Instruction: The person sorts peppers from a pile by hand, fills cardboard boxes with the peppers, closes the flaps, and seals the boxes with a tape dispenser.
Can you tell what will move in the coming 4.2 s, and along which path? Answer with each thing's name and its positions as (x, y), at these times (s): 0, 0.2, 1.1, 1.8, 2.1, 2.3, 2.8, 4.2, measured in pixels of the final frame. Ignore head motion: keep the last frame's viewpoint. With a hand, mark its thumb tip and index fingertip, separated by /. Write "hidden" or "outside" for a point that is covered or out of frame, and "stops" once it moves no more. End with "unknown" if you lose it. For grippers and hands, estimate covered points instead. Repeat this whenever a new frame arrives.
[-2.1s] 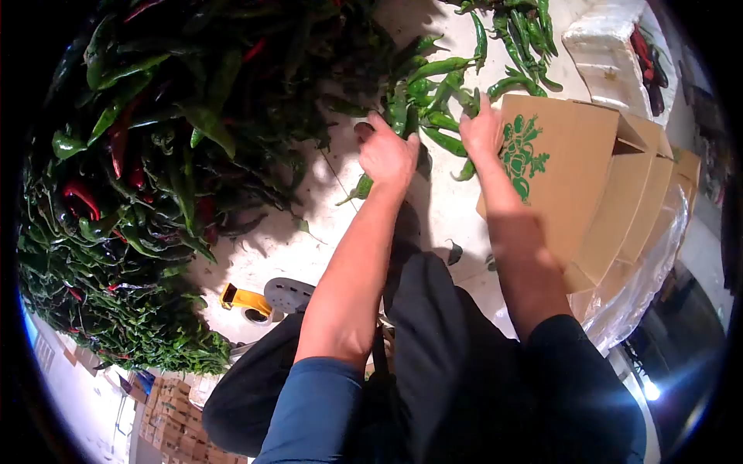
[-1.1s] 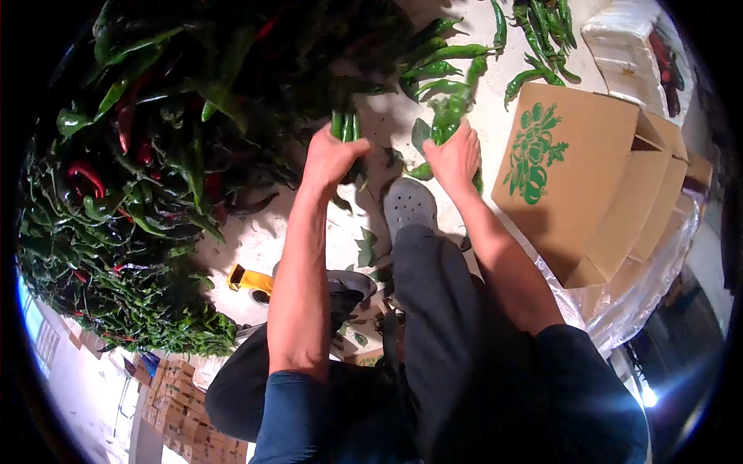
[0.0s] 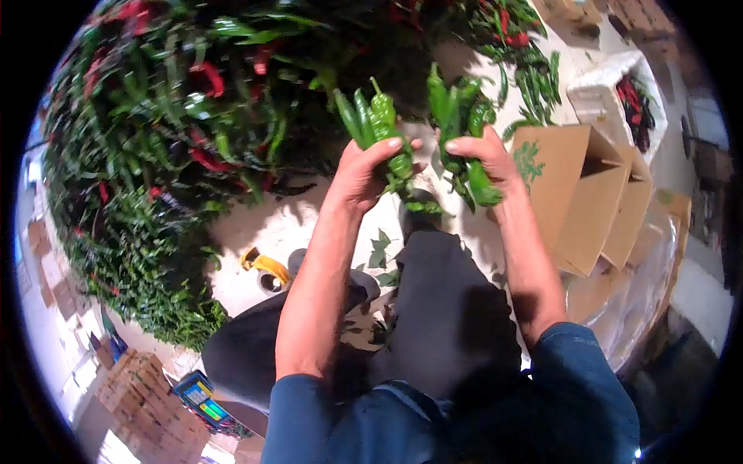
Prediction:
bunch of green peppers: (376, 130) (245, 109) (269, 413) (282, 401) (282, 401) (282, 401) (282, 401) hidden
bunch of green peppers: (462, 130) (315, 40) (270, 397) (270, 397) (270, 397) (270, 397) (270, 397) hidden
long green pepper: hidden hidden (258, 430) (245, 415) (257, 412) (255, 415) (259, 411) hidden
left hand: (397, 140)/(401, 128) (267, 117)/(271, 80) (277, 433)/(262, 422) (272, 428)/(265, 419) (276, 427)/(269, 417) (275, 431)/(269, 421) (279, 428)/(275, 419) (454, 197)/(446, 175)
right hand: (453, 146)/(440, 122) (285, 113)/(273, 71) (262, 421)/(235, 404) (369, 138)/(369, 113) (371, 156)/(373, 129) (383, 146)/(386, 120) (393, 132)/(396, 107) (502, 124)/(517, 130)

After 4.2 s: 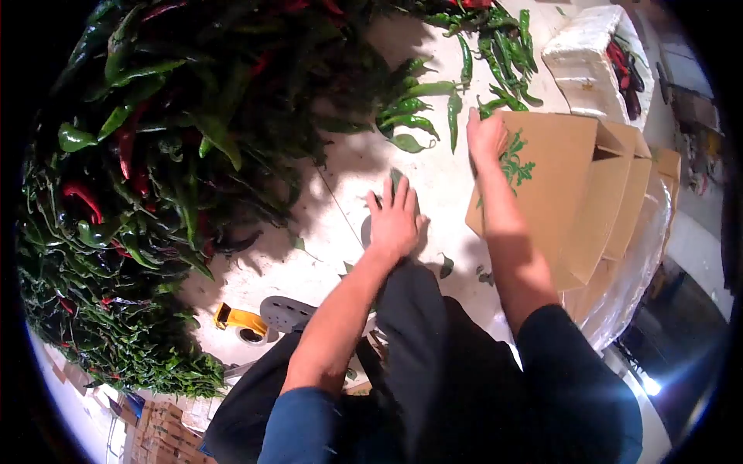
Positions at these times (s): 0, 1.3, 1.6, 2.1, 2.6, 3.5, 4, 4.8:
bunch of green peppers: (414, 107) (422, 98) (440, 115) (440, 117) (419, 107) (457, 98) (442, 140) (458, 114)
bunch of green peppers: hidden hidden hidden hidden hidden (354, 136) (343, 184) (405, 195)
left hand: (423, 216)/(410, 189) (390, 91)/(394, 67) (431, 132)/(429, 115) (419, 139)/(426, 106) (354, 134)/(358, 101) (357, 156)/(342, 131) (357, 196)/(335, 197) (416, 192)/(415, 185)
right hand: (472, 113)/(491, 116) (422, 108)/(450, 83) (438, 122)/(458, 107) (431, 126)/(468, 110) (411, 121)/(442, 89) (450, 96)/(466, 78) (433, 137)/(454, 125) (439, 107)/(443, 97)

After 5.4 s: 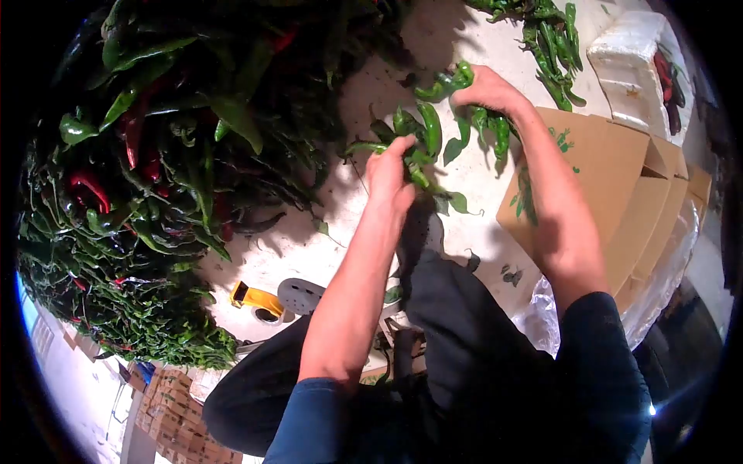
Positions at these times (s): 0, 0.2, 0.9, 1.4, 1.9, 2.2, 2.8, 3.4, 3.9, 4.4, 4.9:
bunch of green peppers: (476, 104) (461, 124) (387, 33) outside (288, 411) (288, 411) hidden hidden hidden hidden hidden
bunch of green peppers: (409, 142) (412, 125) (59, 317) outside (292, 438) (289, 455) hidden hidden hidden hidden hidden
bunch of green peppers: hidden hidden hidden hidden hidden hidden hidden (551, 52) (537, 56) (474, 141) (479, 161)
left hand: (409, 136)/(409, 135) (418, 118)/(417, 116) (114, 357)/(63, 230) outside (301, 442)/(291, 436) (287, 452)/(267, 449) (242, 443)/(235, 437) (345, 313)/(348, 265) (295, 262)/(287, 235) (354, 247)/(350, 217) (377, 182)/(365, 157)
right hand: (456, 100)/(453, 86) (437, 122)/(427, 104) (144, 390)/(99, 164) outside (272, 456)/(259, 452) (213, 459)/(195, 453) (513, 108)/(530, 103) outside/(594, 24) (533, 22)/(549, 14) (412, 119)/(425, 96) (552, 83)/(573, 66)

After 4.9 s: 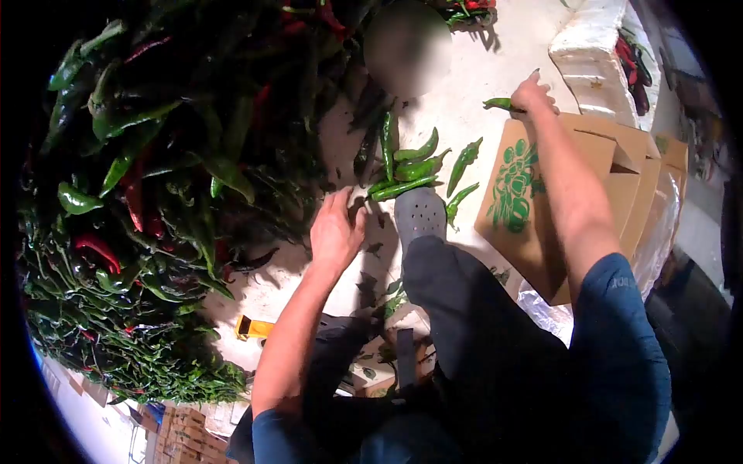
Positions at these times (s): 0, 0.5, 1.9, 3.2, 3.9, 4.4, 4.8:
brownish blemished pepper: hidden hidden (425, 122) (541, 225) (609, 246) hidden hidden
small handful of green peppers: hidden hidden (331, 220) (489, 272) (603, 273) (635, 264) hidden
left hand: (361, 212)/(348, 190) (368, 217)/(361, 191) (337, 235)/(327, 226) (505, 286)/(509, 215) (585, 344)/(598, 269) (386, 259)/(355, 236) (381, 225)/(377, 195)
right hand: (516, 89)/(536, 69) (475, 120)/(476, 90) (413, 115)/(421, 116) (563, 178)/(542, 170) (623, 238)/(606, 196) (641, 259)/(663, 234) (455, 203)/(482, 190)

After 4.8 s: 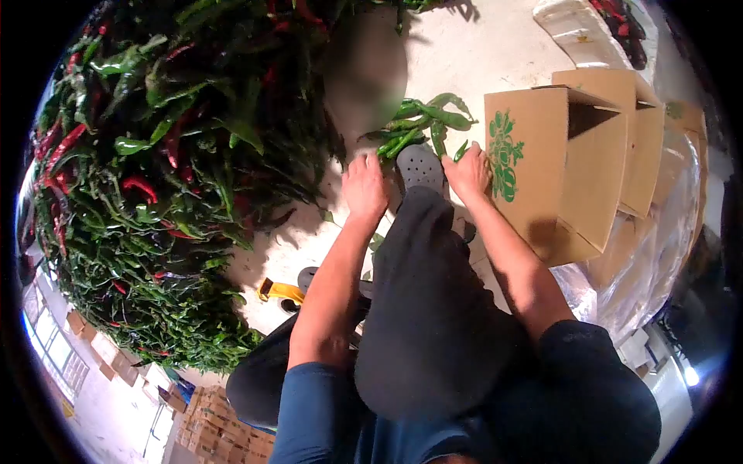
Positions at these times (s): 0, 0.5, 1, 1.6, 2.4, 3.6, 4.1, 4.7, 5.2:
bunch of green peppers: (447, 125) (458, 125) (439, 94) (452, 92) (611, 35) (373, 160) (366, 171) (652, 287) outside
bunch of long green peppers: (397, 136) (397, 136) (399, 134) (375, 133) (337, 133) (262, 297) (254, 295) (227, 377) (292, 447)
left hand: (378, 179)/(372, 152) (375, 171)/(368, 148) (380, 124)/(381, 117) (355, 150)/(356, 133) (352, 146)/(353, 137) (256, 324)/(245, 318) (254, 328)/(245, 325) (240, 418)/(226, 401) outside
right hand: (448, 157)/(475, 145) (446, 142)/(459, 131) (445, 100)/(446, 74) (431, 86)/(443, 71) outside (352, 195)/(342, 185) (366, 189)/(336, 177) (670, 338)/(672, 253) outside

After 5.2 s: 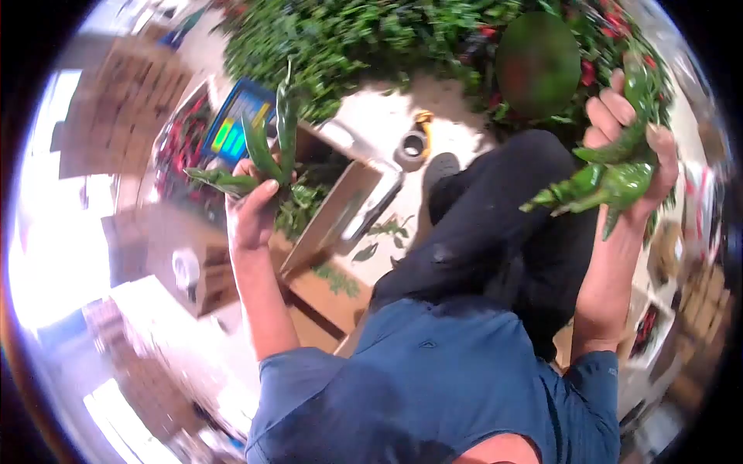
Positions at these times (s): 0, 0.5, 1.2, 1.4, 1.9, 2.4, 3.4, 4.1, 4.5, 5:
bunch of green peppers: (609, 168) (295, 190) hidden hidden hidden hidden hidden hidden hidden hidden
bunch of long green peppers: (262, 157) (288, 204) (288, 204) hidden hidden hidden hidden hidden hidden hidden
bunch of dark green peppers: hidden hidden hidden hidden (526, 165) (535, 163) (534, 162) (544, 187) (555, 198) (613, 244)
red pepper: hidden hidden hidden hidden (514, 116) (514, 116) (514, 116) (512, 113) (508, 150) (564, 170)
curved green pepper: hidden hidden (506, 108) (506, 108) (506, 108) (506, 108) (506, 108) (506, 108) (509, 135) (577, 161)
left hand: (271, 185)/(262, 167) (283, 227)/(267, 211) (487, 120)/(485, 123) (507, 155)/(502, 156) (508, 151)/(505, 148) (485, 147)/(482, 145) (490, 150)/(488, 150) (521, 110)/(522, 109) (505, 148)/(503, 149) (559, 173)/(561, 168)
right hand: (659, 133)/(609, 72) (304, 173)/(279, 142) (573, 176)/(578, 175) (561, 178)/(566, 182) (516, 175)/(517, 171) (530, 164)/(530, 162) (538, 165)/(521, 163) (535, 194)/(533, 185) (546, 201)/(545, 198) (606, 237)/(606, 233)

